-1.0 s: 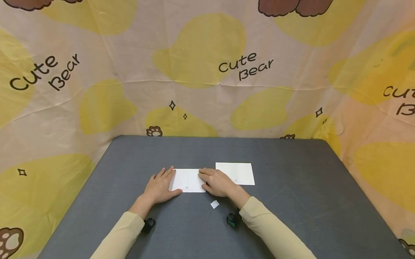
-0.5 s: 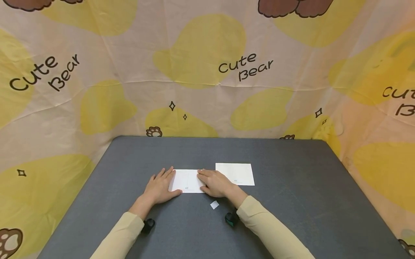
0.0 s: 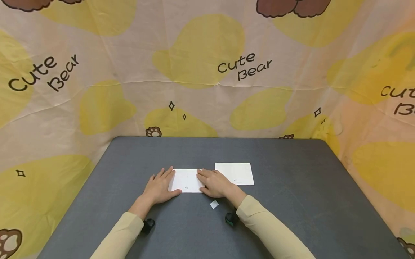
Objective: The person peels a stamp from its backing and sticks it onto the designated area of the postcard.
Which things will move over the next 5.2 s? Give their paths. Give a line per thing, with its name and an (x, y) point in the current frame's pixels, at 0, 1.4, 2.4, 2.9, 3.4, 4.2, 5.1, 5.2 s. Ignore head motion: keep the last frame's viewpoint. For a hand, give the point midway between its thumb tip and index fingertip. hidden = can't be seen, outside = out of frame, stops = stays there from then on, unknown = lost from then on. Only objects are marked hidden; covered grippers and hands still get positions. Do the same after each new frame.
right hand: (196, 182) (198, 182) (200, 182) (200, 180) (206, 178) (231, 176) (245, 196) (244, 198)

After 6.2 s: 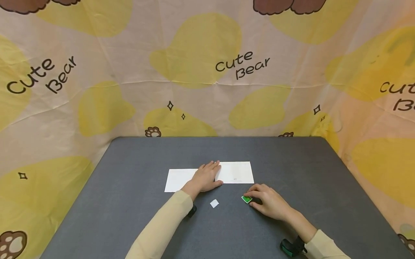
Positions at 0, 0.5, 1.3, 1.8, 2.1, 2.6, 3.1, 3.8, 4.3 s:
green postage stamp: (247, 199) (247, 199) (244, 196) (247, 193) (247, 193) (243, 188) (236, 182) (228, 184) (226, 186)
right hand: (245, 202) (245, 202) (244, 197) (245, 193) (245, 192) (243, 186) (236, 181) (228, 182) (228, 185)

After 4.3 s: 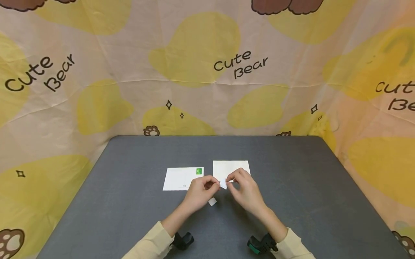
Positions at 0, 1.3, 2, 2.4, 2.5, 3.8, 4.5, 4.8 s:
green postage stamp: (224, 184) (220, 187) (219, 189) (218, 189) (217, 189) (216, 184) stops
small white stamp backing paper: hidden hidden (222, 186) (221, 185) (222, 184) (229, 195) stops
left hand: (217, 186) (217, 188) (214, 190) (212, 190) (211, 190) (207, 186) stops
right hand: (226, 183) (219, 188) (223, 187) (224, 185) (225, 184) (233, 194) (234, 193) (231, 189)

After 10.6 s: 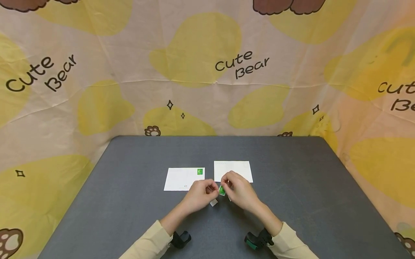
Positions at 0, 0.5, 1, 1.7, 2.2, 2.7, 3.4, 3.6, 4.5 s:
left hand: (215, 193) (213, 189) (214, 191) (213, 189) (213, 180) (215, 173) (216, 170) (217, 170) unknown
right hand: (221, 185) (223, 183) (223, 184) (224, 183) (226, 183) (228, 184) stops

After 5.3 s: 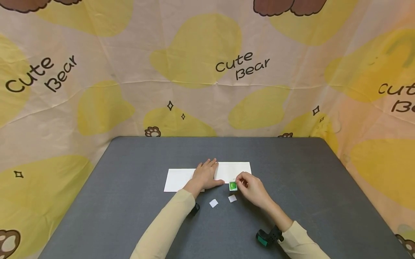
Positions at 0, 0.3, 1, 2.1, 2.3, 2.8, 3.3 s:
green postage stamp: (233, 186) (238, 182) (244, 175) (247, 167) stops
right hand: (235, 183) (240, 179) (246, 173) (248, 165) stops

